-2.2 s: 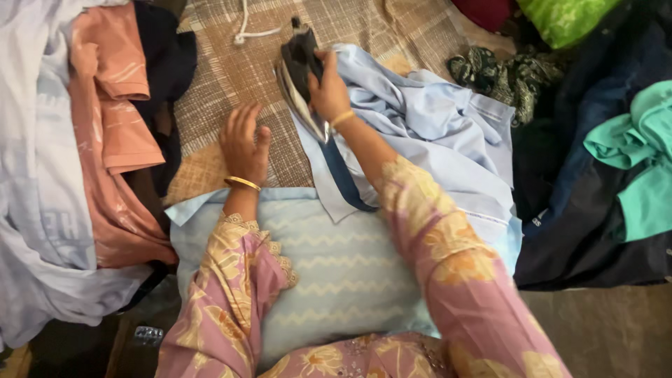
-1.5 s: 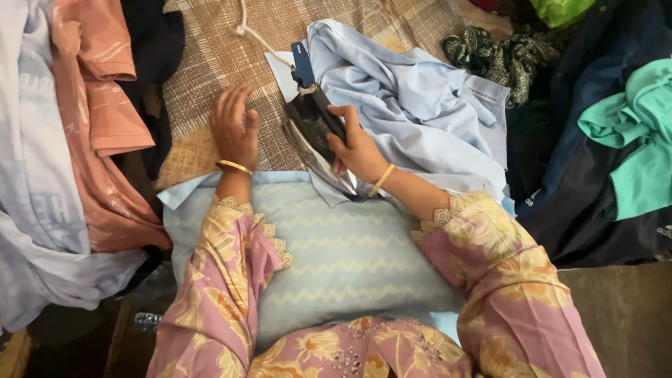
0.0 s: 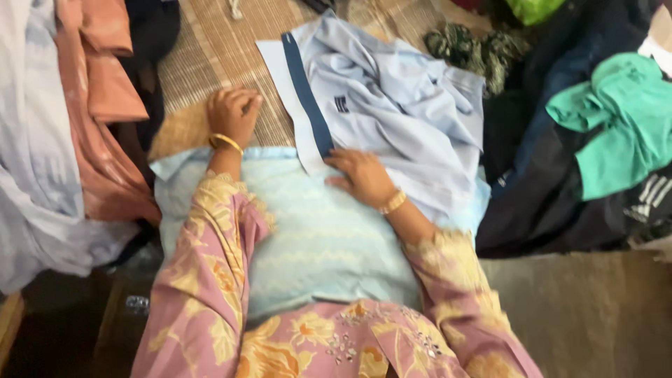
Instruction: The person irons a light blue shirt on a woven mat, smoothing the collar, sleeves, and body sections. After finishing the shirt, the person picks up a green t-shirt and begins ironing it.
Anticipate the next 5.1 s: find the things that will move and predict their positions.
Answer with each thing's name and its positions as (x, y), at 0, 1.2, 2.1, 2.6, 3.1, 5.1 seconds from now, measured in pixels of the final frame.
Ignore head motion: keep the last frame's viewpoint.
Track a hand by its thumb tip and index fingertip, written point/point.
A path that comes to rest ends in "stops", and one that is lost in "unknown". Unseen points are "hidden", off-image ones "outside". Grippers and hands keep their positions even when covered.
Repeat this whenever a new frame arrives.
black and silver clothes iron: (318, 4) (318, 4) (318, 4) (318, 4) (318, 4) (332, 26)
light blue collared shirt: (388, 116) (495, 92) (464, 119) (438, 110) (417, 103) (445, 110)
left hand: (261, 98)/(257, 99) (428, 128)/(417, 113) (341, 96)/(350, 85) unknown
right hand: (331, 183)/(331, 164) outside (665, 74)/outside unknown

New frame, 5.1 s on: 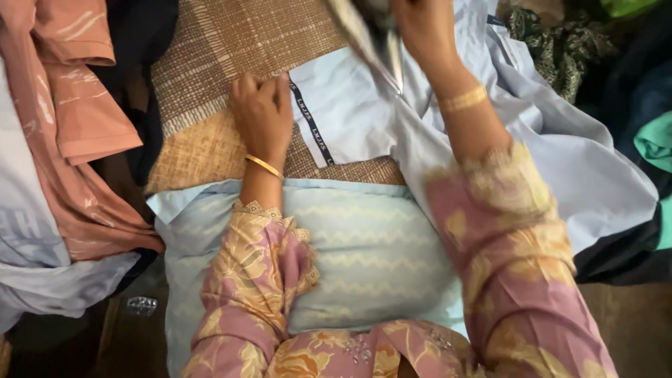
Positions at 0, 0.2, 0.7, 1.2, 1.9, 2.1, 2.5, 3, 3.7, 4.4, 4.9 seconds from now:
black and silver clothes iron: (370, 26) (350, 127) (302, 54) (314, 103) (349, 127) (363, 76) (363, 31) (369, 133) (357, 81) (370, 51) (338, 134)
left hand: (283, 75)/(278, 82) (256, 71)/(262, 68) (247, 81)/(253, 61) (236, 84)/(243, 59) (297, 98)/(289, 73) (299, 100)/(295, 73) (296, 96)/(292, 78) (297, 92)/(289, 78) (290, 76)/(284, 76) (280, 70)/(280, 73) (280, 88)/(275, 42)
right hand: (399, 19)/outside (370, 119)/(371, 74) (307, 44)/outside (319, 103)/(326, 49) (362, 136)/(373, 86) (374, 74)/(386, 25) (368, 26)/outside (383, 129)/(391, 85) (366, 86)/(375, 33) (380, 50)/outside (348, 144)/(352, 88)

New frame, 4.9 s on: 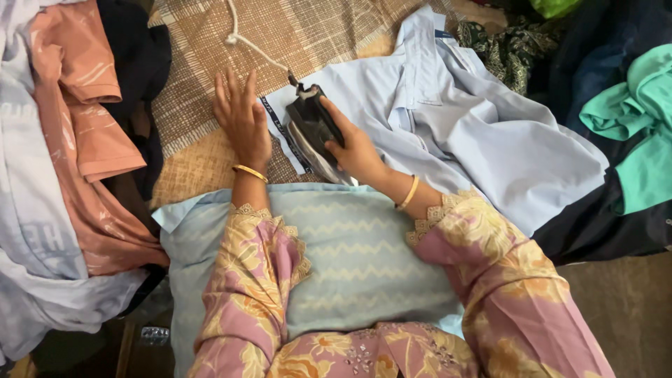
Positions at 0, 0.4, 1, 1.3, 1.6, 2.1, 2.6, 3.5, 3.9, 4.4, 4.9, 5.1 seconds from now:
black and silver clothes iron: (314, 136) (299, 60) (326, 9) stops
light blue collared shirt: (452, 126) (452, 126) (452, 126) (445, 134) (438, 128) (389, 152) (289, 315) (291, 237) (305, 238) (301, 196) stops
left hand: (260, 105)/(254, 69) (267, 106)/(259, 71) (260, 111)/(257, 87) (284, 108)/(251, 86) (267, 102)/(249, 91) (97, 93)/(81, 92) unknown
right hand: (329, 149)/(325, 99) (313, 60)/(306, 10) (302, 176)/(278, 175) outside outside (482, 191)/(475, 171) (391, 360)/(363, 357) (402, 145)/(409, 145) (385, 140)/(405, 127) (409, 77)/(405, 76) (407, 90)/(413, 83) (331, 124)/(340, 99)

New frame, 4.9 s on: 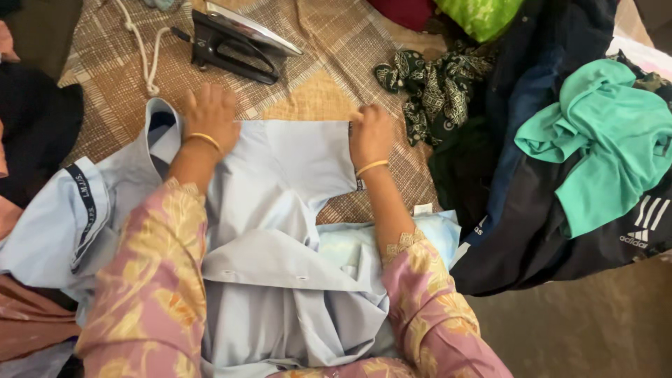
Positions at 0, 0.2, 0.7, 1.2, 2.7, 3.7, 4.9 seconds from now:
black and silver clothes iron: (242, 47) (242, 47) (242, 47) (244, 49) (221, 163) (353, 159) (232, 202)
light blue collared shirt: (257, 236) (256, 239) (267, 244) (258, 253) (258, 253) (258, 253) (248, 256)
left hand: (243, 122)/(231, 107) (277, 162)/(277, 135) (287, 182)/(259, 140) (285, 171)/(257, 135) (181, 138)/(163, 112) (227, 166)/(223, 153) (159, 170)/(137, 178)
right hand: (351, 123)/(357, 116) (279, 167)/(286, 141) (329, 150)/(341, 138) (261, 95)/(258, 63) (264, 147)/(257, 116) (376, 152)/(383, 123) (284, 183)/(268, 156)

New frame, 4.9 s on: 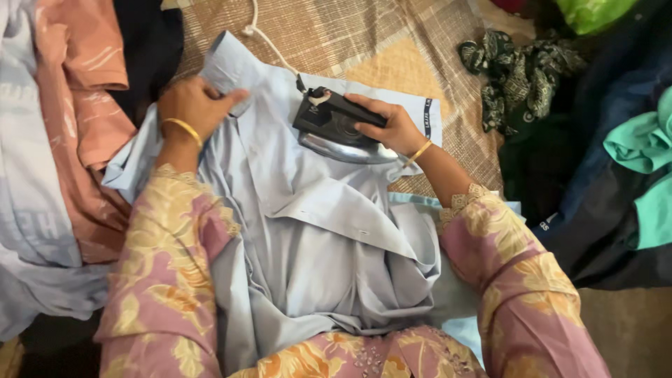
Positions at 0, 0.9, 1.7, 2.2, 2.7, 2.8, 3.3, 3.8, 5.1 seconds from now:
black and silver clothes iron: (342, 128) (369, 135) (287, 166) (308, 89) (304, 161) (290, 151) (306, 149) (411, 100) (472, 89)
light blue collared shirt: (294, 200) (293, 200) (297, 200) (297, 200) (297, 200) (297, 200) (297, 200) (297, 200) (305, 191)
left hand: (232, 95)/(208, 99) (243, 126)/(226, 119) (131, 124)/(171, 103) (176, 135)/(221, 116) (205, 153)/(236, 120) (214, 160)/(242, 123) (247, 156)/(259, 97) (296, 158)/(297, 118) (187, 44)/(169, 38)
right hand: (358, 131)/(348, 100) (381, 142)/(371, 116) (304, 174)/(277, 145) (316, 91)/(310, 53) (314, 163)/(291, 136) (301, 149)/(278, 121) (308, 153)/(287, 120) (407, 105)/(411, 73) (419, 102)/(424, 93)

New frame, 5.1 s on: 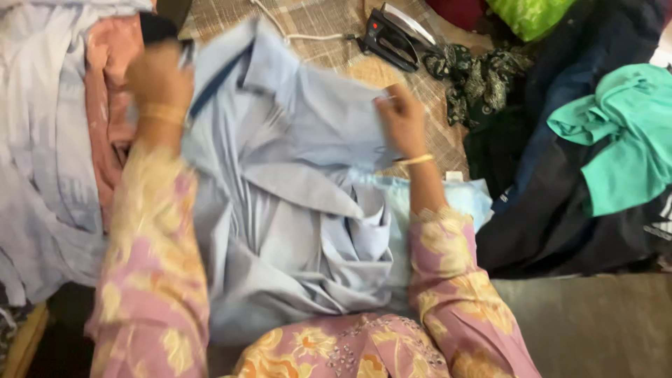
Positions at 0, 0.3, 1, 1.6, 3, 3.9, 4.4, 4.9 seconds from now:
light blue collared shirt: (289, 178) (461, 136) (456, 150) (378, 191) (373, 196) (363, 197) (354, 149) (336, 146)
right hand: (381, 101)/(385, 94) (582, 141)/(596, 132) (572, 214)/(612, 194) (535, 268)/(522, 241) (527, 226)/(513, 222) (478, 120)/(477, 110) (616, 43)/(620, 44) (498, 32)/(510, 32)

